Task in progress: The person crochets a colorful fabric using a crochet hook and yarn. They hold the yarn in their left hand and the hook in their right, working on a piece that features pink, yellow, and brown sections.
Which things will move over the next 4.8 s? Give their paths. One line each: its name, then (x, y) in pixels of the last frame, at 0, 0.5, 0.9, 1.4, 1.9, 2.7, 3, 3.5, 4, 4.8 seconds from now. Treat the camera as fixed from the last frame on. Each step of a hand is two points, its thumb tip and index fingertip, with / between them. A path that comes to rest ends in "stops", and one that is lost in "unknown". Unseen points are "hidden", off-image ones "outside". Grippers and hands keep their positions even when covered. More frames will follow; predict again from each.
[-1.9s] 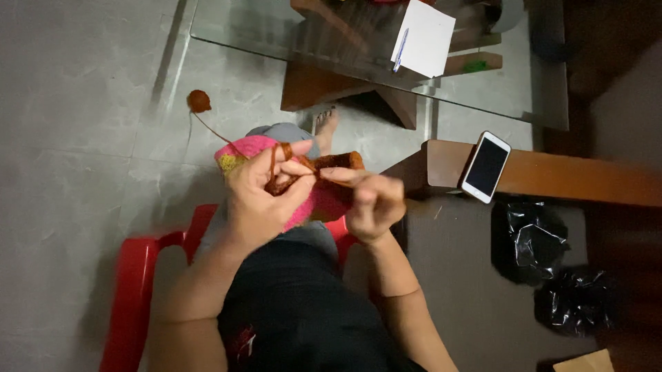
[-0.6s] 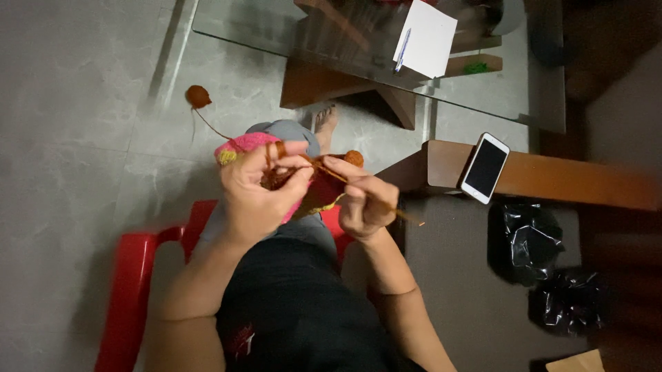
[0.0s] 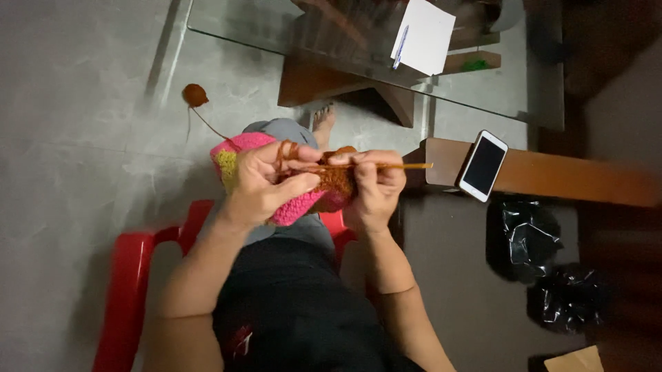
orange crochet hook: (368, 166) (367, 176) (343, 194) (380, 180) (371, 175) (354, 188) (359, 191) (389, 188) (395, 176) (312, 111)
left hand: (318, 184)/(315, 153) (305, 216)/(309, 140) (325, 185)/(305, 132) (309, 178)/(296, 144) (332, 182)/(306, 143) (331, 185)/(271, 111) (333, 191)/(286, 111) (319, 183)/(284, 108) (331, 209)/(311, 113) (277, 129)/(277, 124)
right hand: (362, 160)/(358, 161) (367, 171)/(364, 171) (324, 191)/(329, 182) (383, 179)/(370, 180) (369, 172)/(359, 169) (336, 190)/(335, 174) (335, 186)/(334, 175) (392, 190)/(373, 182) (405, 174)/(386, 174) (408, 283)/(425, 274)

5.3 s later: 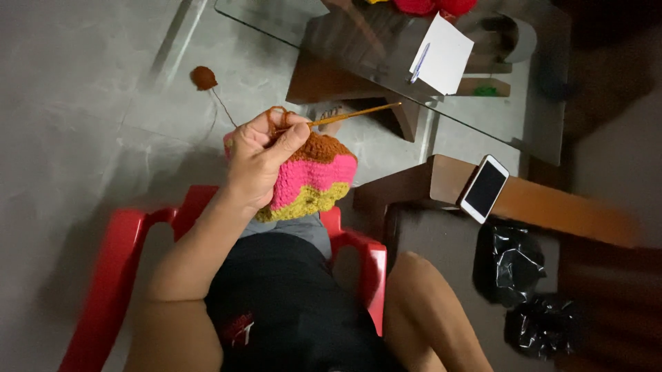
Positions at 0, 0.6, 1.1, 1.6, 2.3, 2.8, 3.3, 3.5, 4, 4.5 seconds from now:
orange crochet hook: (341, 117) (349, 130) (375, 194) (383, 174) (642, 8) (388, 158) (377, 191) (376, 174) (386, 174) (363, 209)
pink, yellow and brown crocheted fabric: (300, 176) (295, 180) (288, 180) (300, 183) (355, 104) (304, 192) (300, 197) (299, 192) (295, 201) (298, 206)
left hand: (309, 128)/(307, 124) (312, 140)/(310, 136) (346, 185)/(345, 177) (335, 194)/(313, 103) (381, 81)/(349, 25) (321, 178)/(303, 97) (331, 194)/(310, 109) (334, 204)/(309, 106) (319, 184)/(314, 128) (332, 193)/(326, 125)

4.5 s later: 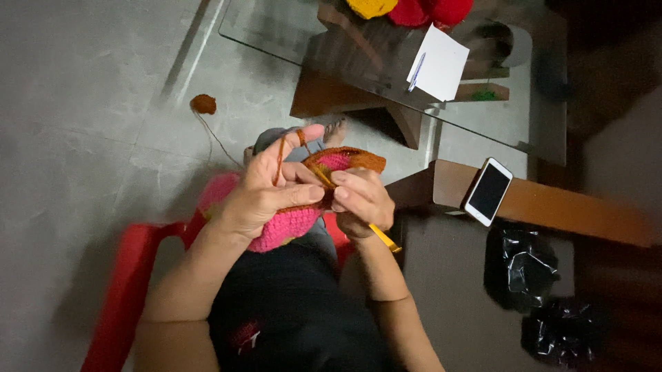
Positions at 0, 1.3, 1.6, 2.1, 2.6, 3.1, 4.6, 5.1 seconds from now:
orange crochet hook: (356, 209) (343, 192) (382, 199) (360, 207) (361, 180) (385, 178) (387, 199) (375, 232)
pink, yellow and brown crocheted fabric: (292, 209) (291, 205) (291, 200) (292, 196) (293, 200) (290, 206) (295, 208) (303, 219)
left hand: (323, 194)/(316, 129) (326, 193)/(302, 111) (316, 188)/(297, 103) (316, 179)/(322, 161) (326, 194)/(313, 118) (316, 196)/(328, 136) (327, 183)/(328, 152) (362, 214)/(367, 164)
right hand: (332, 196)/(332, 193) (332, 203)/(328, 189) (391, 203)/(371, 194) (337, 198)/(330, 182) (369, 186)/(352, 175) (404, 177)/(384, 175) (393, 208)/(374, 200) (364, 238)/(360, 219)

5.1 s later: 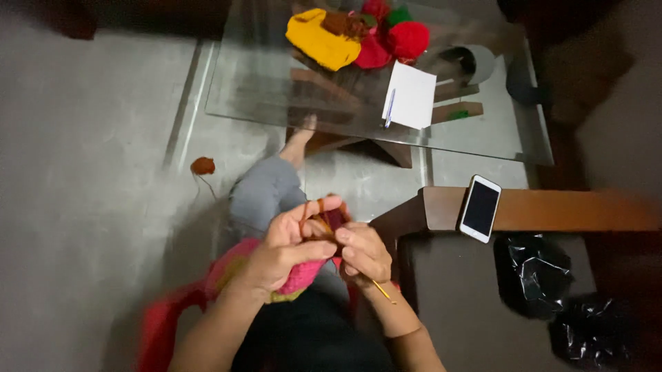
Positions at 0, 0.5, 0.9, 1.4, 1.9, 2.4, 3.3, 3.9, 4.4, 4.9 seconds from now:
orange crochet hook: (356, 263) (380, 229) (373, 223) (353, 219) (351, 225) (355, 241) (371, 225) (385, 236) (355, 232) (379, 238)
pink, yellow and brown crocheted fabric: (284, 263) (307, 241) (309, 247) (309, 251) (311, 255) (307, 260) (322, 247) (318, 246) (310, 240) (313, 246)
left hand: (338, 250)/(338, 201) (325, 229)/(333, 203) (330, 230)/(332, 198) (327, 235)/(327, 200) (317, 237)/(317, 207) (309, 235)/(305, 236) (345, 227)/(320, 173) (337, 236)/(340, 183) (344, 230)/(332, 184) (324, 227)/(340, 190)
right hand: (345, 272)/(340, 253) (390, 233)/(373, 232) (375, 221)/(364, 226) (354, 212)/(344, 217) (353, 217)/(346, 222) (353, 232)/(347, 241) (369, 219)/(365, 220) (387, 236)/(375, 233) (344, 231)/(344, 222) (383, 241)/(368, 237)

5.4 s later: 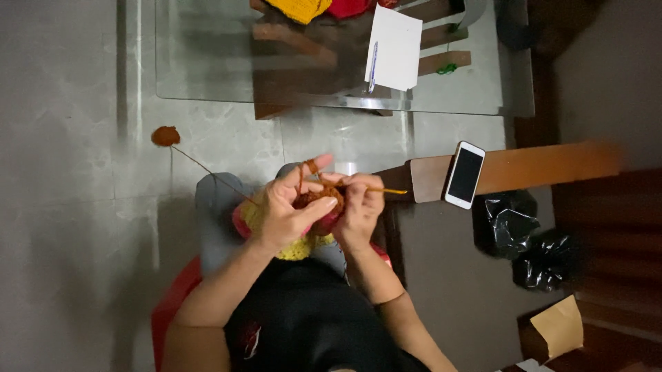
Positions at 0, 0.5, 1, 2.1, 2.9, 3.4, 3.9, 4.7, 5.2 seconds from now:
orange crochet hook: (358, 187) (353, 185) (370, 172) (365, 180) (376, 198) (342, 197) (379, 191) (360, 173) (348, 212)
pink, yellow and brown crocheted fabric: (294, 221) (299, 221) (307, 218) (298, 215) (302, 208) (298, 213) (296, 213) (301, 211) (294, 209)
left hand: (337, 209)/(330, 165) (278, 202)/(258, 210) (326, 209)/(303, 125) (309, 197)/(303, 147) (320, 200)/(319, 161) (330, 194)/(320, 149) (313, 198)/(313, 174) (301, 207)/(312, 148) (327, 196)/(303, 146)
right hand: (360, 184)/(350, 186) (334, 188)/(333, 197) (369, 164)/(360, 173) (375, 178)/(362, 179) (387, 205)/(365, 199) (331, 204)/(332, 193) (390, 191)/(370, 192) (367, 167)/(359, 171) (328, 201)/(330, 190)

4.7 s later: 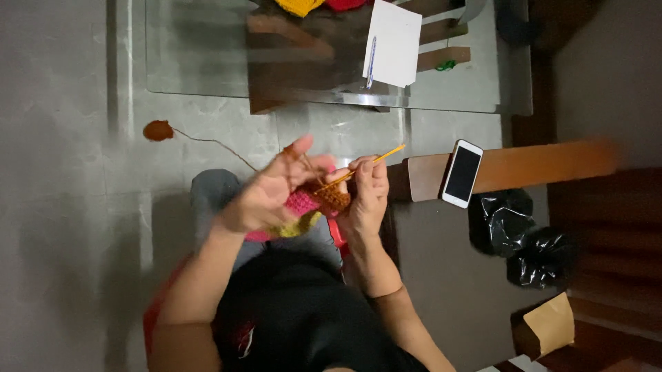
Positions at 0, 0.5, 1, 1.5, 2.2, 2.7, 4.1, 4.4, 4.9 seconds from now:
orange crochet hook: (360, 168) (348, 208) (357, 210) (362, 186) (360, 175) (365, 200) (338, 191) (344, 177) (357, 174)
pink, yellow and brown crocheted fabric: (300, 207) (293, 205) (295, 206) (296, 204) (308, 209) (312, 226) (299, 178) (304, 185) (308, 183)
left hand: (301, 203)/(312, 143) (326, 191)/(302, 141) (308, 198)/(309, 152) (330, 197)/(329, 161) (315, 204)/(273, 101) (284, 200)/(319, 158) (319, 203)/(301, 144) (308, 201)/(305, 149) (302, 194)/(305, 154)
right hand: (367, 163)/(358, 167) (328, 197)/(329, 186) (362, 214)/(350, 208) (368, 180)/(356, 180) (373, 163)/(361, 169) (377, 189)/(363, 194) (331, 190)/(327, 184) (353, 168)/(346, 171) (367, 168)/(358, 172)

